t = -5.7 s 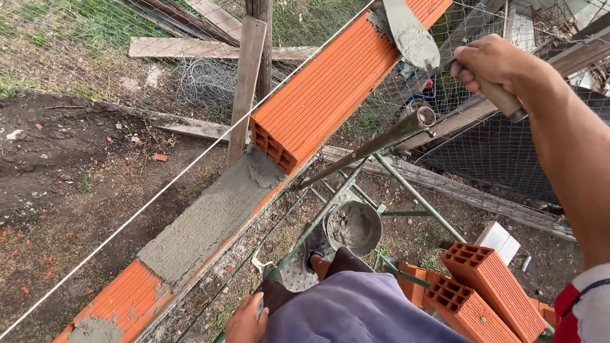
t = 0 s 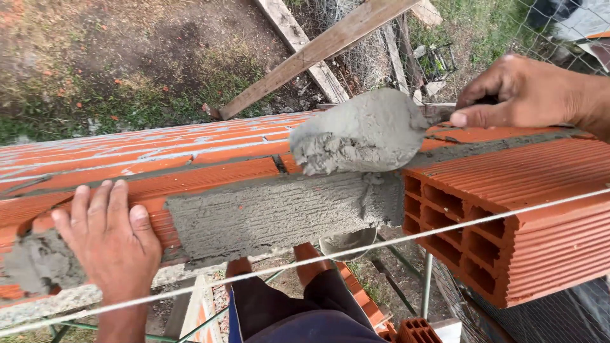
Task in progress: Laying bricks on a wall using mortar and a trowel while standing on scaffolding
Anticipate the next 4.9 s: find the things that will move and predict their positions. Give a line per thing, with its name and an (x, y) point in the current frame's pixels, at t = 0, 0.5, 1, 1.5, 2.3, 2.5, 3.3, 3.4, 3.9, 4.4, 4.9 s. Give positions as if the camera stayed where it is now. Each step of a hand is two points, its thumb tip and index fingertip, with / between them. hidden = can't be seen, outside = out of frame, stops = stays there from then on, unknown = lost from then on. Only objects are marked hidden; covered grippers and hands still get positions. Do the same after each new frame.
steel trowel with wooden handle: (396, 126) (448, 314) outside (403, 304) (354, 293) (357, 267) (334, 243) (335, 259) (333, 240) (339, 242) outside
left hand: (136, 207)/(121, 183) (138, 190)/(122, 170) (140, 207)/(121, 183) outside (301, 316)/(303, 294) (309, 263)/(304, 246) (338, 211)/(328, 204) (339, 212)/(329, 204) (340, 213)/(329, 206) (324, 238)/(319, 230) outside/(516, 336)

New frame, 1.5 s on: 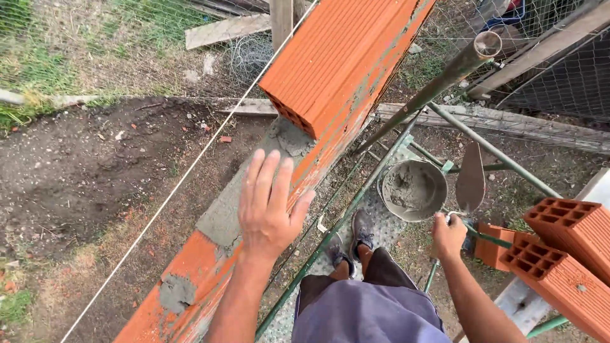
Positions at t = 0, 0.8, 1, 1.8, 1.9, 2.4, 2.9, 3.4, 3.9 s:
steel trowel with wooden handle: (469, 195) (438, 225) (445, 209) (411, 208) (422, 218) (407, 206) (405, 201) (526, 222) (476, 75)
left hand: (316, 194)/(292, 163) (373, 262)/(368, 247) (381, 231)/(371, 223) (385, 180)/(377, 183) (385, 180)/(377, 183) (385, 180)/(378, 184) (382, 206)/(379, 205) (376, 144)/(372, 122) (349, 123)/(328, 85)
right hand: (438, 218)/(439, 226) (431, 240)/(428, 245) (440, 223)/(441, 229) (411, 230)/(414, 234) (417, 236)/(421, 241) (398, 216)/(397, 225) (403, 212)/(396, 216) (494, 238)/(484, 237) (432, 107)/(429, 113)

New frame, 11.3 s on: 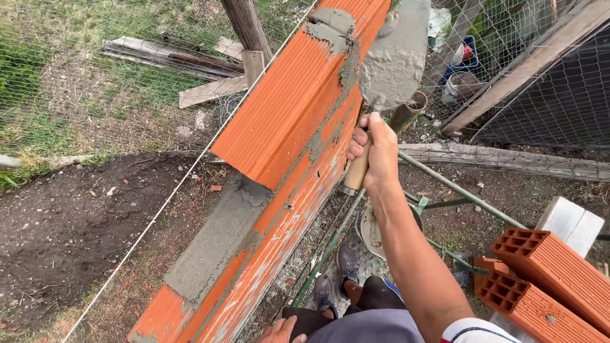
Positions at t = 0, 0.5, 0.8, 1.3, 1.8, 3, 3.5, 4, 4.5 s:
steel trowel with wooden handle: (386, 91) (353, 112) (350, 93) (464, 262) (416, 308) (375, 303) (377, 286) (363, 310) (348, 308)
right hand: (373, 112)/(364, 125) (332, 117)/(328, 125) (341, 97)/(337, 108) (421, 247)/(418, 250) (395, 318)/(394, 329) (372, 319)/(375, 330) (368, 298)/(368, 302) (361, 332)/(363, 340) (346, 318)/(344, 331)

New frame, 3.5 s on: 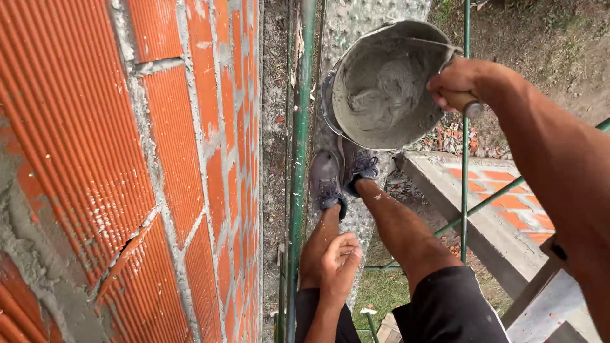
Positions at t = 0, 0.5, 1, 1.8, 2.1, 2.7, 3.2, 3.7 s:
steel trowel with wooden handle: (444, 50) (423, 112) (384, 120) (449, 140) outside hidden hidden (473, 136)
left hand: (358, 251)/(354, 236) (349, 248)/(345, 235) (348, 251)/(346, 237) (309, 284)/(309, 265) outside/(265, 341) outside outside outside/(345, 334)
right hand: (430, 86)/(432, 93) (435, 151)/(440, 160) (388, 138)/(392, 157) (463, 186)/(457, 217) outside unknown

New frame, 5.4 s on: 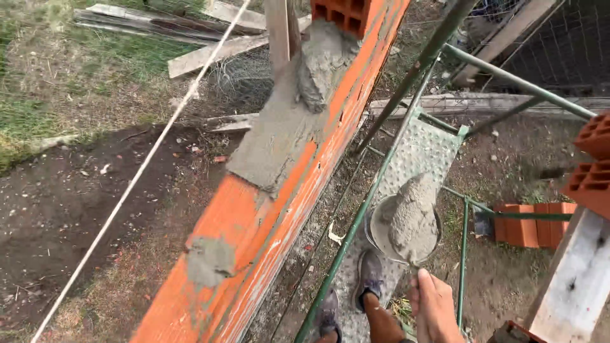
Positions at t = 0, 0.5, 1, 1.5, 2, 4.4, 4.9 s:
steel trowel with wooden handle: (415, 243) (266, 132) (339, 183) (448, 235) (405, 244) (360, 69) (341, 73)
round grey mortar bucket: (396, 229) (396, 229) (396, 229) (396, 229) (406, 221) (395, 240) (395, 240)
right hand: (422, 270)/(411, 287) (287, 152)/(288, 166) (371, 219)/(362, 242) (457, 257)/(461, 262) (411, 262)/(416, 272) (385, 51)/(400, 75) (363, 48)/(374, 71)

